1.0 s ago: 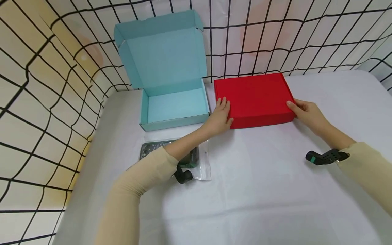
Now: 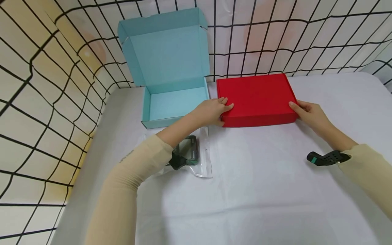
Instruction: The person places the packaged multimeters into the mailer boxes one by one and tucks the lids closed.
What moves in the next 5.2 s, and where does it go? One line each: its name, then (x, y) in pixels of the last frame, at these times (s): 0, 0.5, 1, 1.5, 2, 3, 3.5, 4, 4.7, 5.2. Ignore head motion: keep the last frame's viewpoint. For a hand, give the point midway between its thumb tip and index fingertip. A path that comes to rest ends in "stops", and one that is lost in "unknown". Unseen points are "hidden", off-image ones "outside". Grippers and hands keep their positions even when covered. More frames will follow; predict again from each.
left hand: (231, 116) (230, 117) (230, 117) (229, 118) (230, 117) (230, 116) (230, 112) (203, 117) (171, 126) (177, 147)
right hand: (294, 102) (293, 102) (293, 102) (294, 102) (294, 102) (294, 100) (298, 82) (257, 85) (217, 86) (209, 90)

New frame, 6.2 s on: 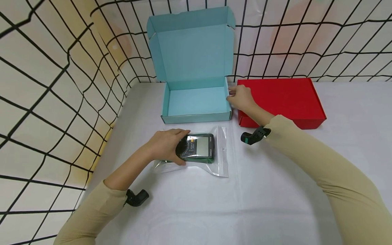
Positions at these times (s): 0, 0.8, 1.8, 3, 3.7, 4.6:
multimeter in clear plastic bag: (188, 148) (188, 148) (185, 133) (187, 95) (192, 96) (195, 99)
left hand: (191, 147) (192, 148) (187, 133) (189, 94) (196, 95) (199, 98)

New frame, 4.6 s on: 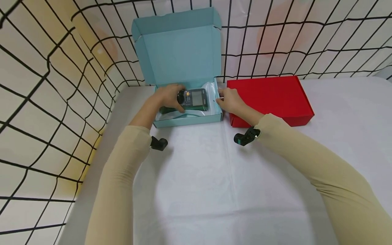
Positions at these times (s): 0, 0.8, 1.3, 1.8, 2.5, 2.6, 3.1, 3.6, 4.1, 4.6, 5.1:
light blue mailer box: (183, 78) (183, 78) (183, 78) (183, 79) (182, 81) (182, 82) (182, 89) (183, 93) (183, 98) (185, 102) (184, 103)
left hand: (189, 100) (188, 95) (156, 87) (146, 70) (139, 67) (137, 68) (136, 72) (138, 76) (144, 82) (149, 94) (153, 103)
right hand: (219, 95) (219, 95) (219, 91) (225, 59) (223, 60) (223, 62) (223, 72) (225, 75) (225, 74) (223, 88) (220, 98)

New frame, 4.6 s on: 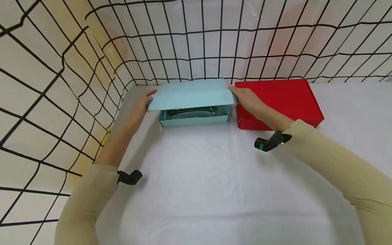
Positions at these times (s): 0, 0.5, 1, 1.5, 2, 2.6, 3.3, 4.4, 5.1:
left hand: (158, 93) (161, 102) (163, 106) (162, 113) (164, 119) (164, 123) (165, 121) (166, 108) (166, 109)
right hand: (232, 89) (228, 100) (227, 105) (226, 109) (230, 117) (232, 119) (232, 119) (227, 115) (227, 114)

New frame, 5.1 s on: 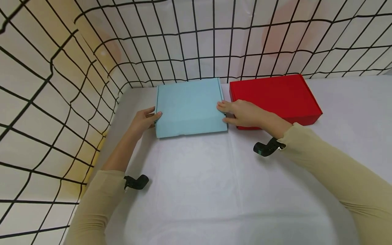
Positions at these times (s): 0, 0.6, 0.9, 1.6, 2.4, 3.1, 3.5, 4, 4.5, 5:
left hand: (162, 110) (161, 111) (161, 111) (162, 111) (162, 110) (161, 110) (161, 111) (161, 110) (166, 113) (163, 120)
right hand: (223, 114) (221, 114) (221, 115) (221, 115) (223, 115) (222, 115) (221, 106) (221, 101) stops

